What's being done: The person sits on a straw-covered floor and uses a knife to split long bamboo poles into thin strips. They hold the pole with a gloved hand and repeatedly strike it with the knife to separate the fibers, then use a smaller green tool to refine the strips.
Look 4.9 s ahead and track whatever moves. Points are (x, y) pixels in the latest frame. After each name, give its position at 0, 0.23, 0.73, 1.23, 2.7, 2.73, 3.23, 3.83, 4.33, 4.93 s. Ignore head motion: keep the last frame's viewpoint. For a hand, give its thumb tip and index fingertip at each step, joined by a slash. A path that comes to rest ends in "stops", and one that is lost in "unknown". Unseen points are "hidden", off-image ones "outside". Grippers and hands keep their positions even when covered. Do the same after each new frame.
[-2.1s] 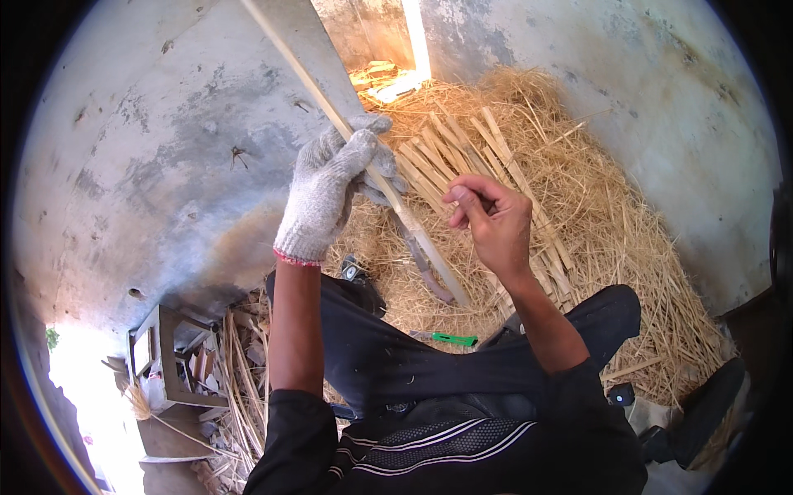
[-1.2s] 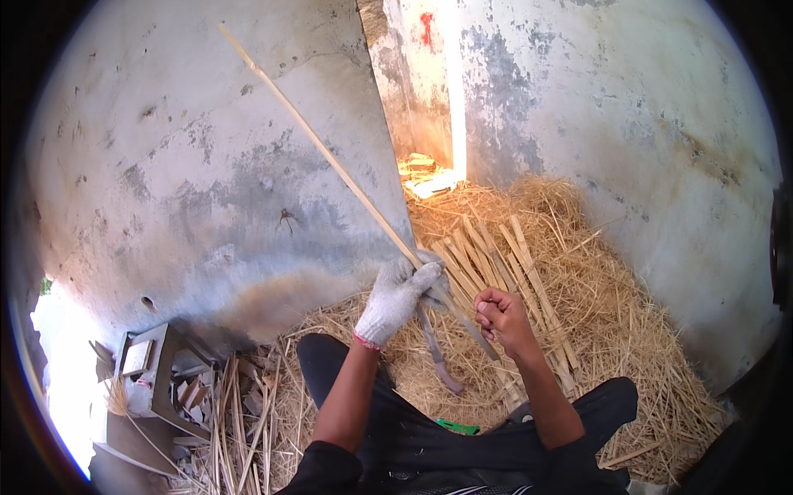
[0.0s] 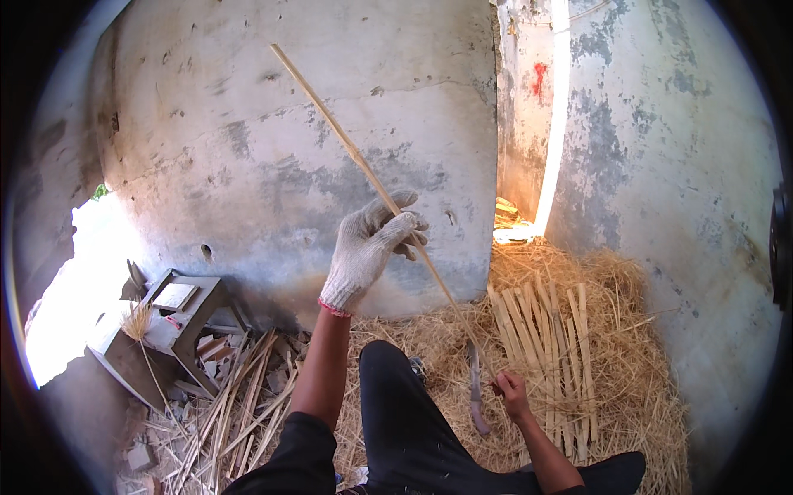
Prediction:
thin bamboo strip: (403, 223) (413, 226) (441, 337) (266, 327) hidden hidden hidden hidden hidden hidden
left hand: (407, 216)/(409, 199) (415, 221)/(418, 204) (475, 371)/(476, 368) (275, 374)/(292, 380) (327, 329)/(303, 320) (331, 323)/(310, 313) (390, 330)/(392, 320) (488, 293)/(487, 286) (494, 311)/(491, 303) (495, 313)/(493, 307)
right hand: (499, 376)/(492, 385) (496, 385)/(498, 382) (468, 404)/(465, 404) (509, 375)/(504, 379) (564, 413)/(575, 404) (561, 414)/(574, 405) (473, 451)/(465, 450) (517, 417)/(517, 415) (586, 426)/(589, 422) (567, 421)/(579, 422)

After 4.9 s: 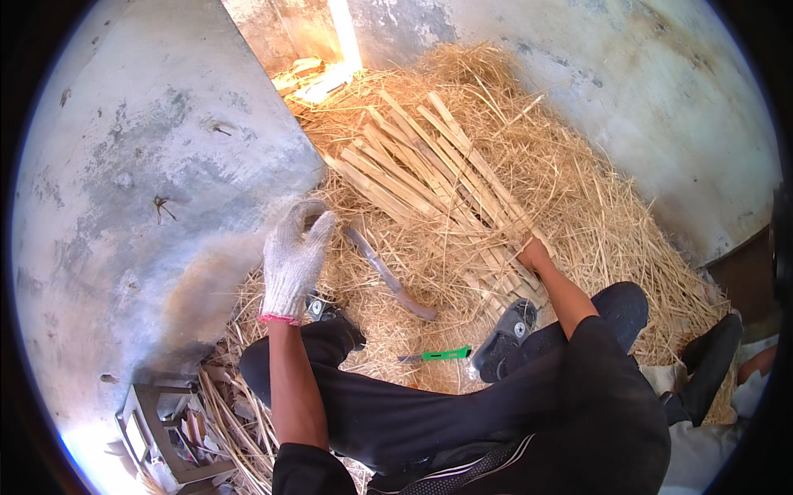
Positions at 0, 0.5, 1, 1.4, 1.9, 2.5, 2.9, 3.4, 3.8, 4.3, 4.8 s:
wide bamboo slat: (496, 186) (496, 186) (495, 183) (492, 147) (555, 35) (481, 18) (473, 136) (528, 124) (358, 142) (170, 278) (211, 295)
left hand: (327, 218)/(321, 209) (335, 222)/(327, 214) (344, 233)/(335, 225) (341, 234)/(333, 226) (335, 235)/(327, 227) (338, 233)/(329, 220) (324, 242)/(318, 229) (381, 229)/(356, 160) (226, 148)/(212, 108) unknown
right hand: (511, 247)/(523, 239) (522, 248)/(519, 257) (518, 245)/(529, 246) (564, 180)/(571, 174) (618, 109)/(617, 119) (470, 64)/(464, 62) (558, 180)/(554, 157) (648, 50)/(628, 9) (98, 234)/(131, 223) (388, 263)/(379, 252) (448, 364)/(448, 352)

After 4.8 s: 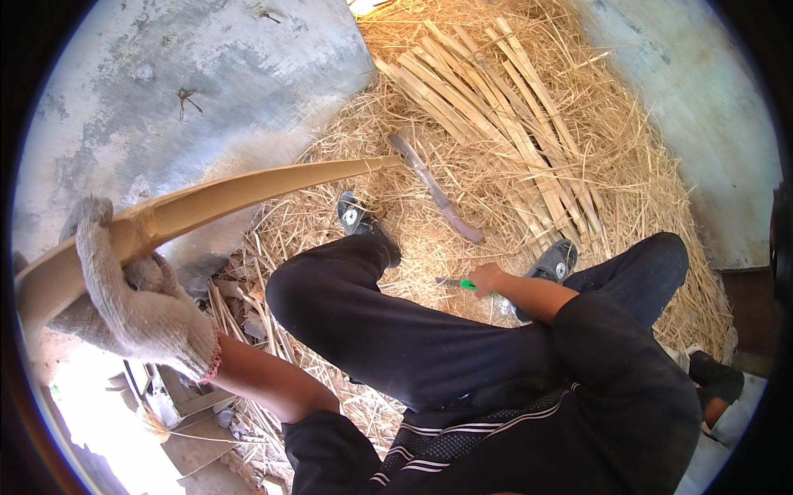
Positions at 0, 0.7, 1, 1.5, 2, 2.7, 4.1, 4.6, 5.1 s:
wide bamboo slat: (242, 191) (258, 200) (254, 198) (250, 195) (222, 180) (201, 174) (233, 282) (327, 298) (302, 305)
large wooden-handled knife: (436, 192) (439, 186) (489, 191) (497, 205) stops
green utility knife: (466, 285) (466, 285) (466, 285) (467, 279) (461, 282) (499, 173) (509, 117) (600, 105) (454, 346)
left hand: (89, 224)/(68, 241) (65, 283)/(82, 244) (61, 274)/(72, 257) (49, 255)/(72, 219) (133, 195)/(119, 193) (71, 84)/(109, 64) unknown
right hand: (478, 295)/(479, 283) (464, 226)/(469, 220) (506, 235)/(511, 241) (470, 282)/(468, 262) (480, 288)/(461, 272) (506, 178)/(488, 186) (481, 140)/(455, 130) (507, 114)/(490, 132) (422, 282)/(419, 248)

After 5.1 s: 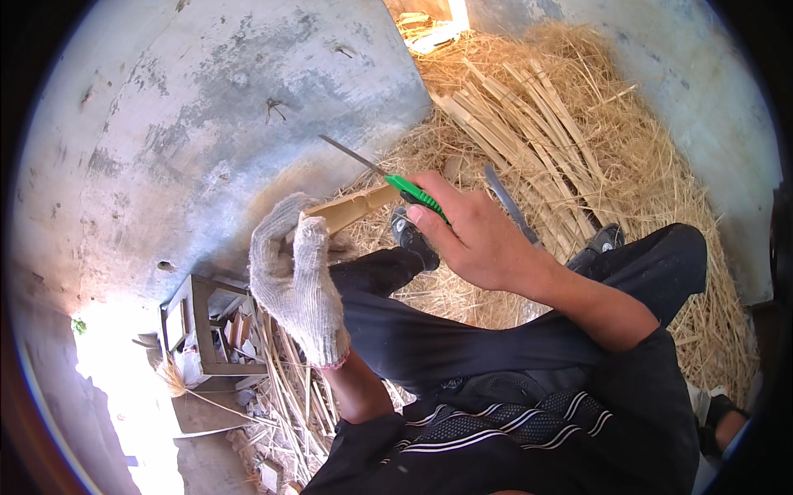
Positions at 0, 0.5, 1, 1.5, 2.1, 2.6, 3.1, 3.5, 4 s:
wide bamboo slat: (347, 210) (320, 238) (336, 219) (347, 230) (364, 228) (376, 230) (364, 233) (365, 239) (366, 230)
green utility knife: (404, 187) (404, 173) (416, 181) (400, 218) (400, 242) (411, 233) (431, 217) (406, 242) (395, 244)
left hand: (304, 217)/(295, 202) (224, 264)/(223, 238) (244, 229)/(261, 198) (218, 239)/(251, 225) (265, 241)/(270, 231) (262, 256)/(280, 254) (255, 254)/(259, 250) (274, 262)/(250, 253) (236, 273)/(253, 254)
right hand: (417, 208)/(421, 196) (415, 198)/(422, 187) (424, 204)/(431, 196) (413, 245)/(417, 226) (417, 266)/(420, 246) (434, 253)/(440, 238) (440, 242)/(449, 227) (410, 266)/(419, 251) (399, 262)/(405, 249)

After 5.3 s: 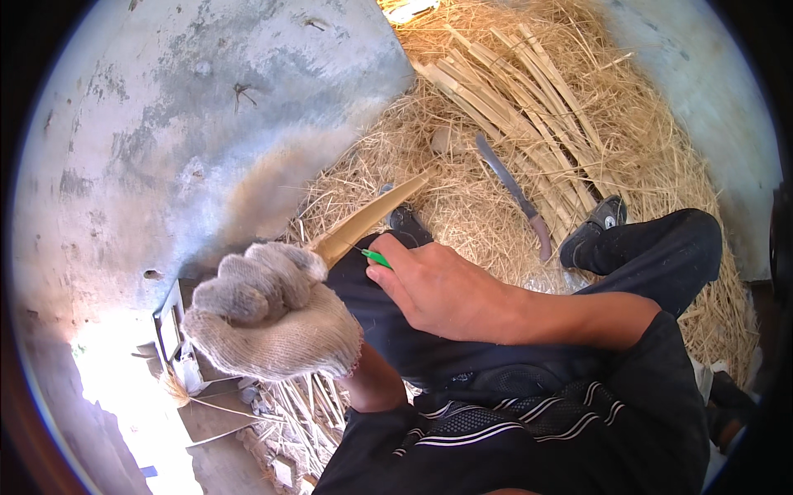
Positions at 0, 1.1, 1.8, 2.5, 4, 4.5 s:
wide bamboo slat: (353, 229) (359, 231) (355, 234) (374, 216) (393, 212) (383, 212)
green utility knife: (375, 257) (384, 232) (382, 248) (399, 226) (383, 225) (387, 228)
left hand: (181, 332)/(257, 313) (216, 336)/(271, 271) (176, 354)/(255, 346) (184, 291)/(269, 305) (193, 273)/(271, 291) (188, 281)/(269, 287)
right hand: (377, 273)/(388, 253) (402, 251)/(410, 241) (390, 267)/(389, 240) (407, 255)/(416, 236) (411, 231)/(418, 217) (394, 244)/(400, 224)

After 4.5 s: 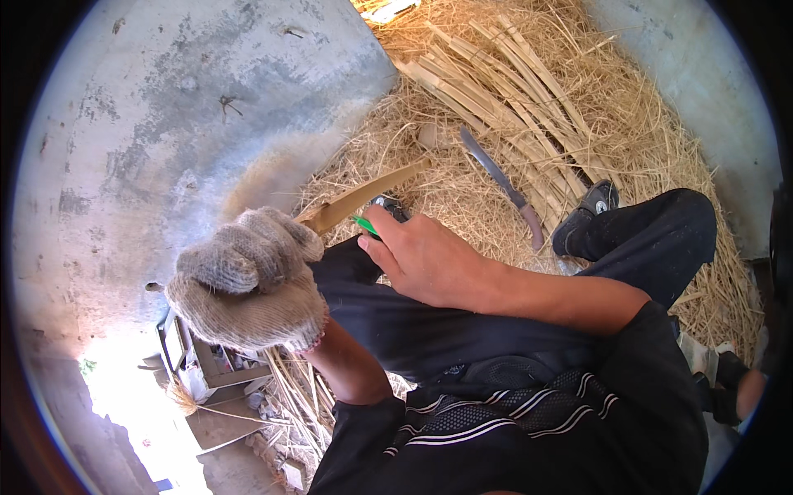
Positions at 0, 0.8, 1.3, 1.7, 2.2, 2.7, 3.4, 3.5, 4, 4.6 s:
wide bamboo slat: (342, 207) (355, 207) (343, 205) (294, 253) (317, 246) (327, 258) (328, 233) (326, 238) (332, 229) (297, 232)
green utility knife: (365, 224) (380, 209) (421, 189) (384, 198) (361, 262) (373, 252) (389, 226) (399, 222) (387, 220) (364, 224)
left hand: (171, 279)/(241, 282) (193, 281)/(278, 303) (162, 298)/(258, 257) unknown
right hand: (372, 239)/(378, 219) (384, 224)/(389, 205) (420, 203)/(425, 195) (376, 223)/(383, 212) (372, 282)/(380, 260) (377, 276)/(384, 253) (391, 248)/(399, 232) (397, 238)/(405, 222) (402, 227)/(404, 208) (364, 245)/(373, 229)

